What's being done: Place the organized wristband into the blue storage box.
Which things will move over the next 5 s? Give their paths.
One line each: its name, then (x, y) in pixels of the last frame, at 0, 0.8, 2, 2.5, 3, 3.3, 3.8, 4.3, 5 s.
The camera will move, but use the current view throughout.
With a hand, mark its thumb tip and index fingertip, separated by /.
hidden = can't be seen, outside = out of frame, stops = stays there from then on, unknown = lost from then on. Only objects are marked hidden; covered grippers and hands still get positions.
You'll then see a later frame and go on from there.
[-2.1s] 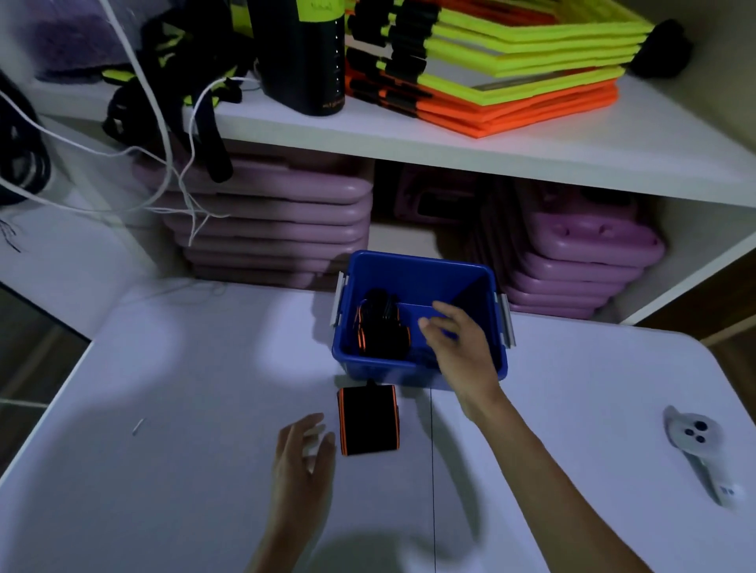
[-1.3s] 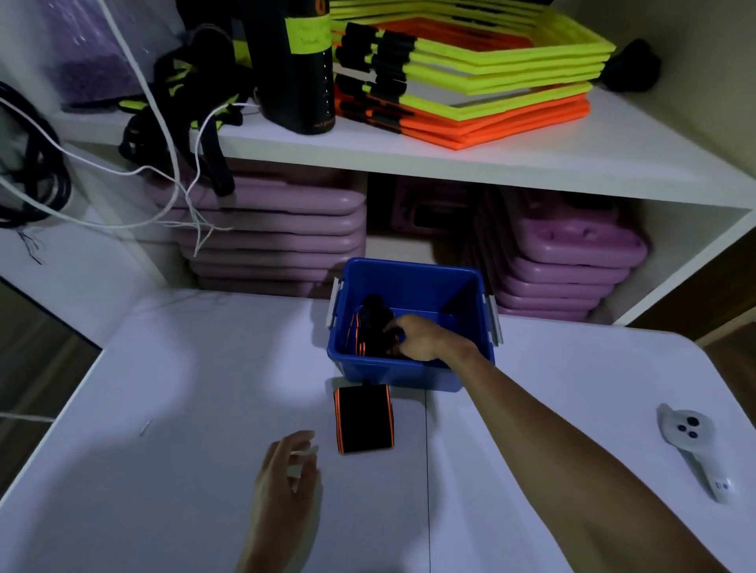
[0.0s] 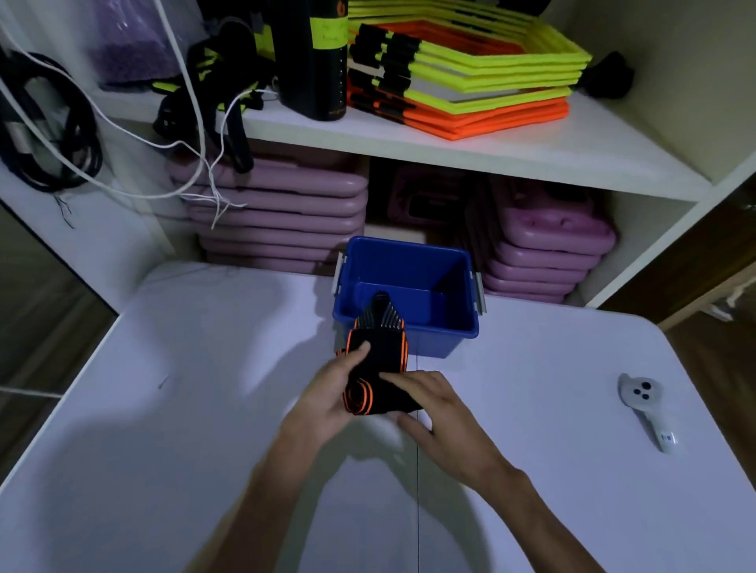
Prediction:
black wristband with orange trim: (378, 364) (369, 381) (384, 261) (372, 287) (374, 290) (372, 290) (366, 296) (374, 284) (323, 387)
left hand: (374, 345)/(388, 356) (356, 361)/(378, 356) (355, 256)/(351, 247) (315, 343)/(319, 335) (326, 369)/(327, 363) (321, 377)/(319, 367) (317, 393)/(323, 377) (324, 356)/(336, 356) (314, 363)/(327, 355)
right hand: (391, 409)/(380, 372) (381, 424)/(369, 369) (390, 272)/(396, 260) (383, 280)/(385, 282) (378, 293)/(391, 276) (377, 309)/(381, 284) (382, 308)/(369, 277) (387, 297)/(380, 272) (353, 425)/(335, 383)

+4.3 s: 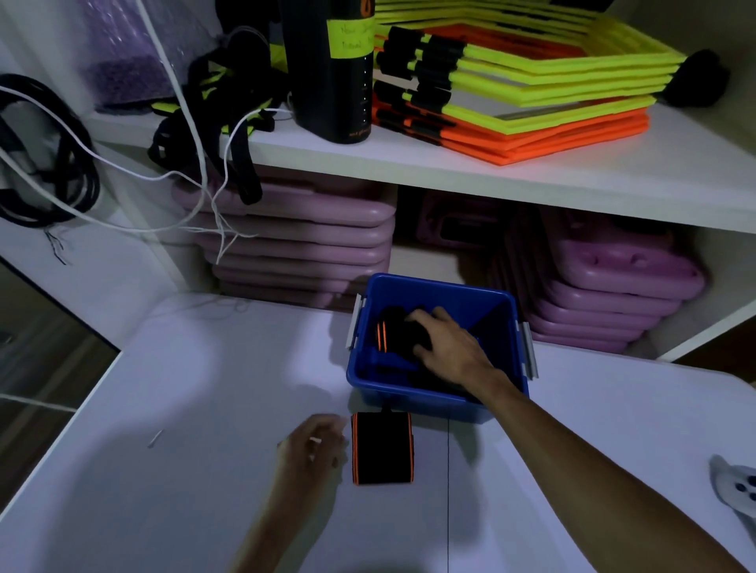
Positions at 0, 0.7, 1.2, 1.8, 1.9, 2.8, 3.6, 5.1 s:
black wristband with orange trim: (398, 334) (329, 485) (295, 557) (304, 567) (308, 560) (392, 326) (401, 323) (401, 323)
black wristband with orange trim: (382, 447) (382, 447) (382, 447) (382, 447) (382, 447) (382, 447) (382, 447) (461, 333)
left hand: (334, 431)/(349, 433) (319, 453)/(336, 437) (273, 548)/(288, 524) outside/(287, 565) outside/(293, 556) (368, 378)/(356, 331) (353, 441)/(349, 403) (388, 355)/(386, 334)
right hand: (414, 350)/(406, 320) (365, 540)/(343, 485) outside/(304, 557) outside/(294, 539) outside/(298, 532) (412, 335)/(403, 305) (423, 345)/(427, 323) (473, 329)/(485, 294)

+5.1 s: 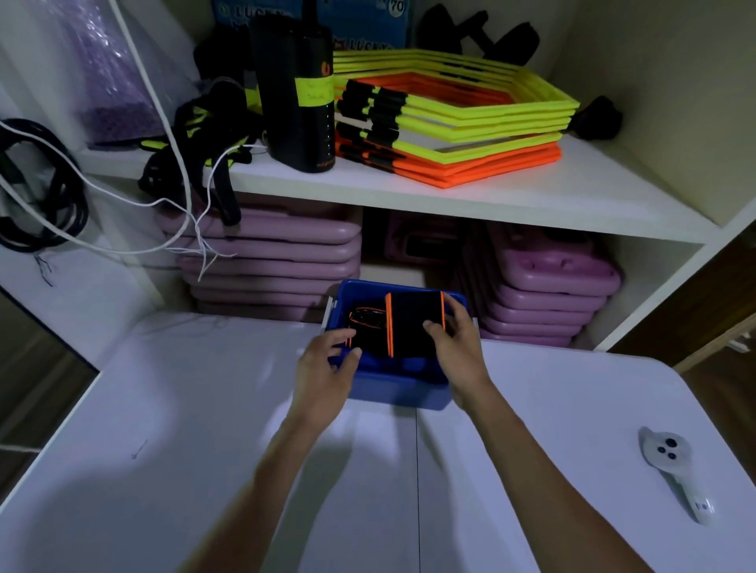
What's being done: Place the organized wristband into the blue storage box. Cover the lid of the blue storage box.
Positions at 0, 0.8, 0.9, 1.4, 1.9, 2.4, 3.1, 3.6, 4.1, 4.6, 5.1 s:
black wristband with orange trim: (415, 324) (412, 338) (414, 337) (437, 345) hidden hidden hidden hidden hidden hidden hidden
blue box lid with black handle: hidden hidden hidden hidden hidden outside outside (396, 341) (397, 335) (390, 340) (392, 344)
left hand: (356, 349)/(355, 332) (354, 355)/(353, 332) (357, 353)/(356, 329) (513, 187)/(511, 154) unknown
right hand: (428, 325)/(437, 294) (421, 334)/(433, 322) (422, 331)/(431, 320) (575, 171)/(589, 166) unknown

